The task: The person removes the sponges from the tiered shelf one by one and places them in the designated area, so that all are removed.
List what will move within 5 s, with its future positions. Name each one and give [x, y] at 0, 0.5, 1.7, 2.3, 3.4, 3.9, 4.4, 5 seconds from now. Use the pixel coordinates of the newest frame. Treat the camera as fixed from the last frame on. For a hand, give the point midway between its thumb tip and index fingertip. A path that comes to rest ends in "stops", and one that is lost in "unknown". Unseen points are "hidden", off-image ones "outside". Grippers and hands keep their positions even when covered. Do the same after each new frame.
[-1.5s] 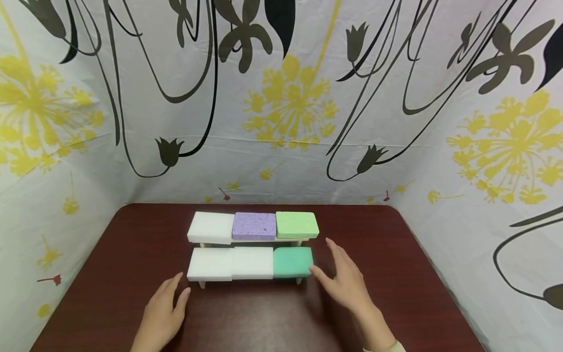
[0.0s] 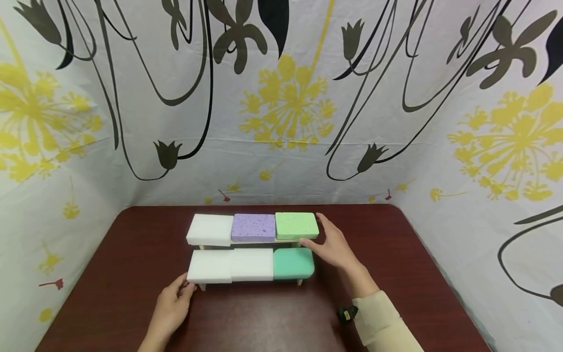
light green sponge: [296, 225] [297, 225] [308, 224] [319, 225] [332, 236] [328, 245] stops
right hand: [314, 226] [311, 223] [318, 224] [331, 224] [344, 236] [339, 244] [339, 239] [322, 218]

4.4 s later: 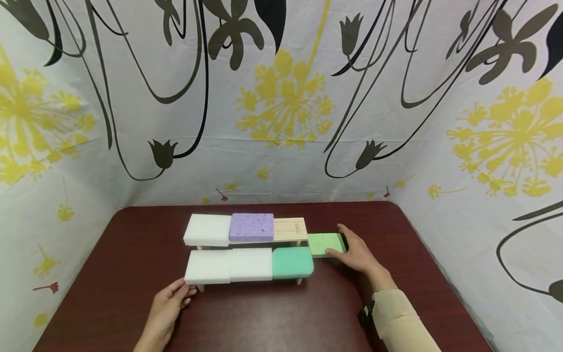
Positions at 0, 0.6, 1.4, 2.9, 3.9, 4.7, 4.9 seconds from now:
purple sponge: [252, 227] [252, 227] [252, 227] [253, 227] [281, 223] [296, 222] [301, 222]
right hand: [338, 237] [321, 217] [286, 219] [265, 227] [292, 223] [308, 223] [312, 223]

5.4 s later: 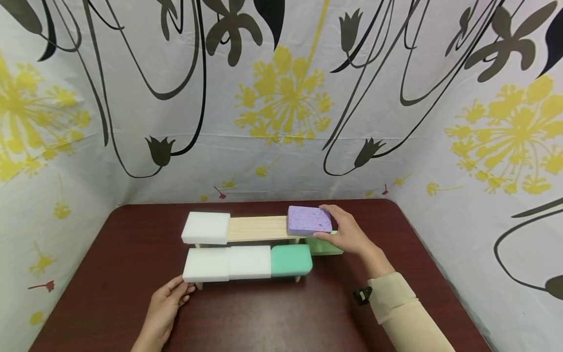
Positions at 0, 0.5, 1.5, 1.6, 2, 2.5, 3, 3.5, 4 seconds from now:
purple sponge: [310, 220] [317, 220] [332, 222] [333, 223] [338, 227] [342, 231] [351, 234] [359, 237] [366, 237]
right hand: [321, 221] [329, 221] [344, 224] [345, 224] [350, 228] [355, 232] [363, 235] [371, 237] [377, 237]

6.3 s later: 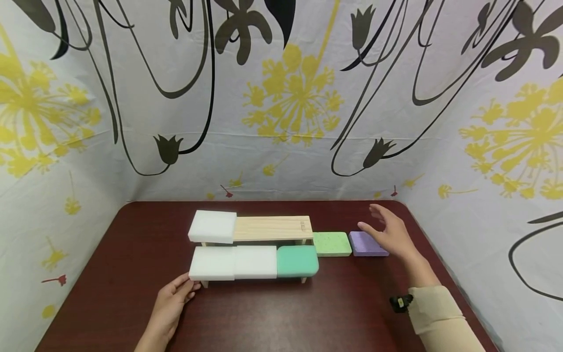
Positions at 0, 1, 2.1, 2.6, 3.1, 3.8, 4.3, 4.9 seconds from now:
right hand: [370, 215] [346, 209] [319, 209] [309, 211] [300, 212] [283, 214] [269, 217] [253, 220]

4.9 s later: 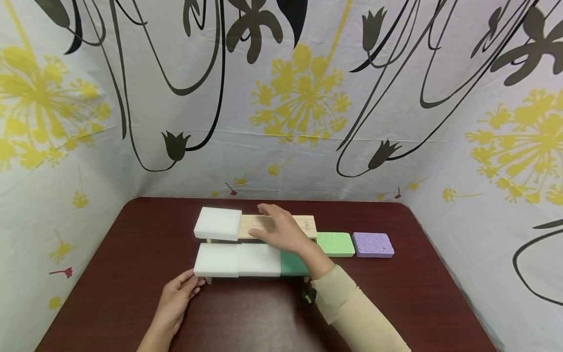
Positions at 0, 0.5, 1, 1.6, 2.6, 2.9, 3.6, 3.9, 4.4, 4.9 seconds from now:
white sponge: [218, 223] [218, 223] [218, 223] [217, 224] [238, 219] [247, 221] [259, 221] [265, 222] [277, 222] [287, 223]
right hand: [259, 218] [249, 219] [242, 220] [234, 223] [254, 221] [263, 223] [275, 223] [281, 224] [293, 225] [303, 226]

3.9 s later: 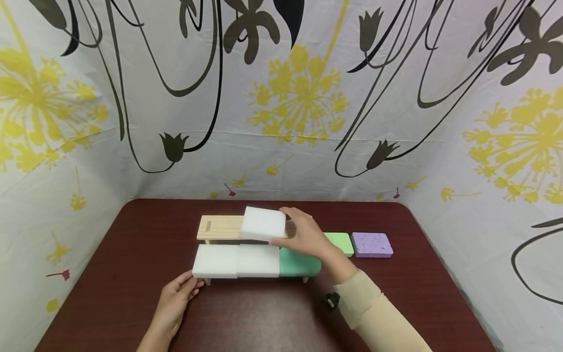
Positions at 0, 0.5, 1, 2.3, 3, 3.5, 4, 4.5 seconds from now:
white sponge: [264, 223] [276, 223] [286, 224] [309, 234] [326, 239] [339, 244] [351, 246] [351, 252]
right hand: [280, 225] [291, 226] [302, 226] [325, 235] [341, 240] [353, 244] [365, 247] [364, 253]

